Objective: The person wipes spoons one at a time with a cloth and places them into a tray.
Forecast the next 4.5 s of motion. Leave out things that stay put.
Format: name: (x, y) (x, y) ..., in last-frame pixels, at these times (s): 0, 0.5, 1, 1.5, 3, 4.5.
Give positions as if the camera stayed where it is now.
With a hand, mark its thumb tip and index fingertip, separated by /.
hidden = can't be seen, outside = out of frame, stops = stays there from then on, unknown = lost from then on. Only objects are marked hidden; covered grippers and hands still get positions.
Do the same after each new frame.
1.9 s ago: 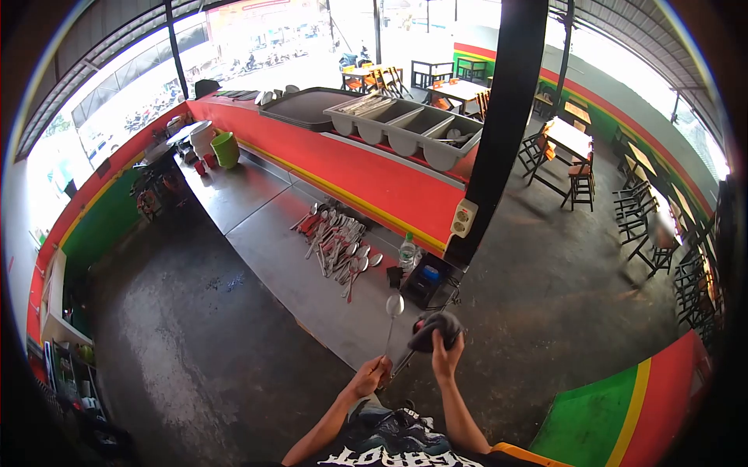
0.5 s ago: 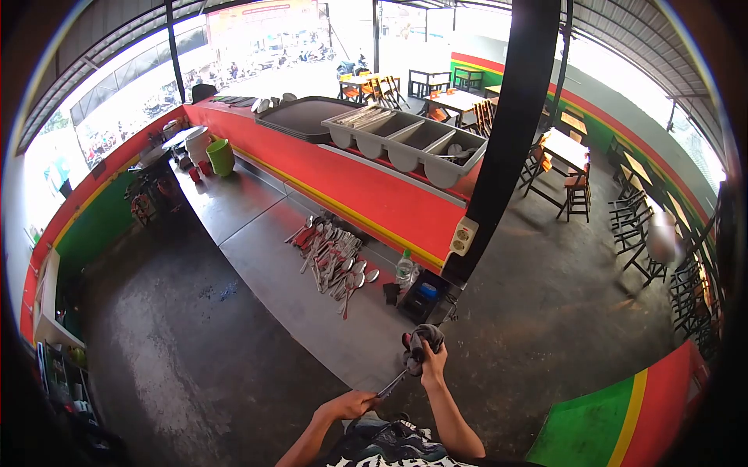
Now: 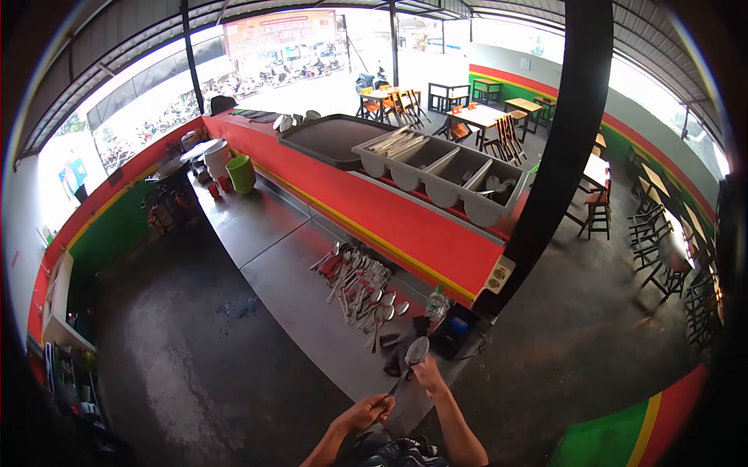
dark cloth: (403, 356) (392, 330) (392, 330) (392, 330) (385, 340) (389, 362)
metal spoon: (406, 370) (404, 332) (453, 251) (497, 179) hidden hidden
metal spoon: hidden hidden hidden hidden (373, 324) (376, 358)
left hand: (389, 400)/(387, 411) (383, 364)/(385, 379) (434, 287)/(432, 303) (481, 185)/(475, 204) (369, 342)/(363, 340) (365, 372)/(362, 376)
right hand: (406, 361)/(407, 354) (391, 352)/(381, 353) (440, 273)/(434, 274) (485, 181)/(483, 195) (380, 366)/(386, 348) (388, 381)/(395, 366)

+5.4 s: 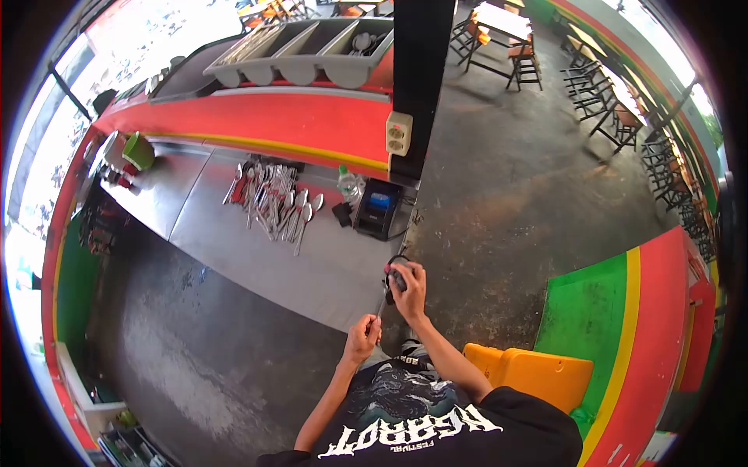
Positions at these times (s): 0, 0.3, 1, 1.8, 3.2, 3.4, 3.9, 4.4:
dark cloth: (396, 277) (418, 278) (321, 349) (265, 382) (290, 242) (297, 235) (239, 247) (263, 240)
metal spoon: (381, 304) (377, 318) (326, 364) (276, 364) (261, 259) (254, 257) (258, 253) (266, 245)
left hand: (379, 321)/(379, 325) (377, 343)/(380, 346) (324, 381)/(330, 383) (274, 390)/(286, 394) (242, 280)/(244, 289) (234, 278)/(239, 287) (249, 264)/(252, 261) (249, 275)/(253, 273)
right hand: (394, 277)/(397, 266) (418, 269)/(422, 262) (324, 342)/(324, 331) (277, 370)/(266, 361) (291, 222)/(312, 223) (304, 216)/(312, 216) (232, 257)/(240, 244) (260, 236)/(270, 232)

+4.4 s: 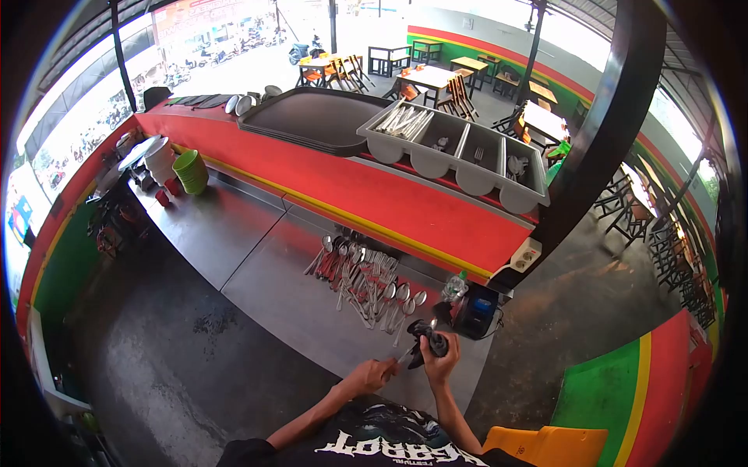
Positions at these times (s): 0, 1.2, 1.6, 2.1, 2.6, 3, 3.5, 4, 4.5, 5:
dark cloth: (425, 342) (428, 360) (428, 360) (428, 360) (419, 357) (416, 365) (425, 370) (428, 390) (435, 376) (408, 397)
metal spoon: (414, 344) (470, 282) (528, 184) hidden hidden hidden hidden hidden hidden hidden
metal spoon: (403, 321) (403, 321) (403, 321) (403, 321) (403, 321) (402, 320) (399, 338) (421, 398) (425, 400) (400, 386)
left hand: (390, 372)/(393, 370) (453, 324)/(450, 332) (524, 199)/(520, 216) (477, 273)/(470, 273) (400, 346)/(394, 339) (398, 343)/(391, 337) (397, 357)/(395, 359) (425, 407)/(424, 405) (423, 418)/(422, 419) (397, 402)/(397, 401)
right hand: (424, 338)/(437, 335) (460, 307)/(454, 302) (521, 189)/(517, 198) (498, 260)/(502, 258) (408, 375)/(416, 355) (409, 379)/(415, 364) (424, 379)/(430, 365) (432, 394)/(434, 380) (437, 374)/(444, 363) (417, 398)/(418, 383)

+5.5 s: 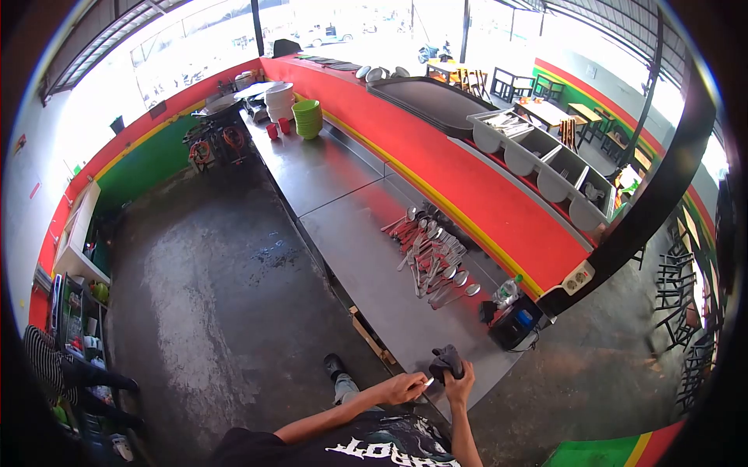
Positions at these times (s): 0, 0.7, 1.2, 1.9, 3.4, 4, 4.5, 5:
dark cloth: (446, 363) (448, 368) (432, 366) (470, 373) (490, 379) (466, 362) (466, 375) (458, 371)
metal spoon: (434, 378) (452, 360) (445, 355) (441, 382) (440, 384) (441, 381) (459, 368) (466, 366)
left hand: (425, 388)/(424, 386) (430, 373)/(436, 380) (424, 374)/(429, 382) (423, 394)/(422, 403) (419, 396)/(416, 407) (428, 396)/(421, 402) (438, 389)/(436, 401) (442, 384)/(443, 394)
right hand: (446, 370)/(457, 359) (458, 373)/(449, 355) (434, 367)/(431, 367) (474, 367)/(475, 364) (493, 370)/(496, 368) (465, 367)/(479, 357) (483, 369)/(480, 366) (455, 374)/(456, 369)

